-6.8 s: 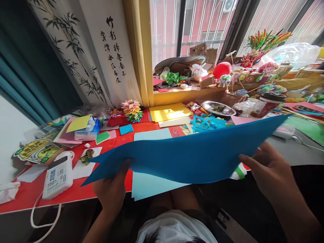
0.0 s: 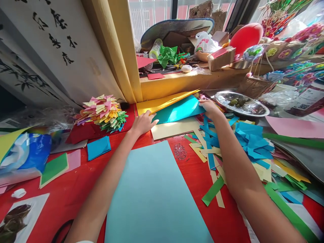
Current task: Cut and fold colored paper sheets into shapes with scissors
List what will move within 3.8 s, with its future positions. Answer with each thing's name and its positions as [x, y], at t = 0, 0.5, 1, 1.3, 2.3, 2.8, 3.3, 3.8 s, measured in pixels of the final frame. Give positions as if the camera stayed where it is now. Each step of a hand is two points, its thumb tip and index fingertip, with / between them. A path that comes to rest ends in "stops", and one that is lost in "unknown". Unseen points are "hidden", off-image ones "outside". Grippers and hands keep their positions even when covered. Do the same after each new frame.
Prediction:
dark blue paper sheet: [180, 111] [179, 111] [178, 110] [176, 110] [176, 111] [176, 109] [178, 98] [178, 97]
left hand: [158, 120]/[156, 114] [157, 120]/[156, 114] [158, 122]/[156, 114] [158, 124]/[156, 115] [160, 123]/[156, 116] [159, 121]/[156, 115] [152, 115]/[152, 114] [151, 114]/[151, 114]
right hand: [198, 106]/[196, 102] [198, 106]/[196, 102] [196, 100]/[199, 100] [198, 96]/[197, 96] [194, 93]/[194, 97] [177, 109]/[176, 108] [181, 107]/[181, 105] [192, 101]/[190, 102]

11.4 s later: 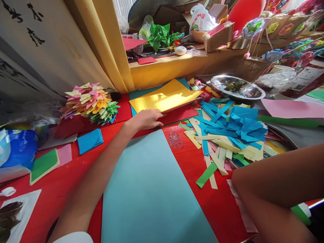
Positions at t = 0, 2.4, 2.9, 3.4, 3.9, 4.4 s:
dark blue paper sheet: [144, 94] [144, 94] [144, 94] [171, 67] [178, 67] [178, 66]
yellow paper sheet: [165, 98] [165, 99] [152, 96] [174, 60] [182, 59] hidden
red paper sheet: [177, 114] [177, 116] [173, 93] [155, 85] [161, 82] [161, 81]
red and green paper sheets: hidden hidden hidden [228, 95] [175, 124] [189, 115]
left hand: [164, 124]/[165, 118] [163, 124]/[168, 119] [154, 110]/[162, 105] [144, 100]/[144, 93] [147, 99]/[151, 93] [145, 97]/[150, 91]

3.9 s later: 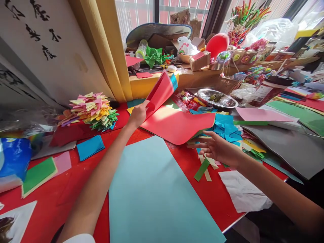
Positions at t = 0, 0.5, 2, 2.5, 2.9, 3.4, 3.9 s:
dark blue paper sheet: [174, 82] [173, 82] [138, 103] stops
yellow paper sheet: [176, 77] hidden [147, 107] [146, 106] [144, 106] [139, 107] [148, 106]
red paper sheet: [159, 93] [159, 92] [168, 100] [169, 101] [167, 100] [164, 96] [172, 105]
red and green paper sheets: [177, 125] [187, 117] [165, 121] [165, 122] [165, 121] [169, 117] [171, 118]
left hand: [147, 107]/[151, 102] [146, 105]/[150, 100] [149, 113]/[158, 108] [148, 114]/[157, 108] [147, 114]/[156, 106] [144, 111]/[153, 103] [149, 115]/[161, 105]
right hand: [203, 134]/[194, 139] [205, 134]/[208, 131] [188, 120]/[186, 121] [191, 110]/[190, 112] [174, 114]/[179, 112] [186, 113]/[188, 112] [186, 113]/[186, 115]

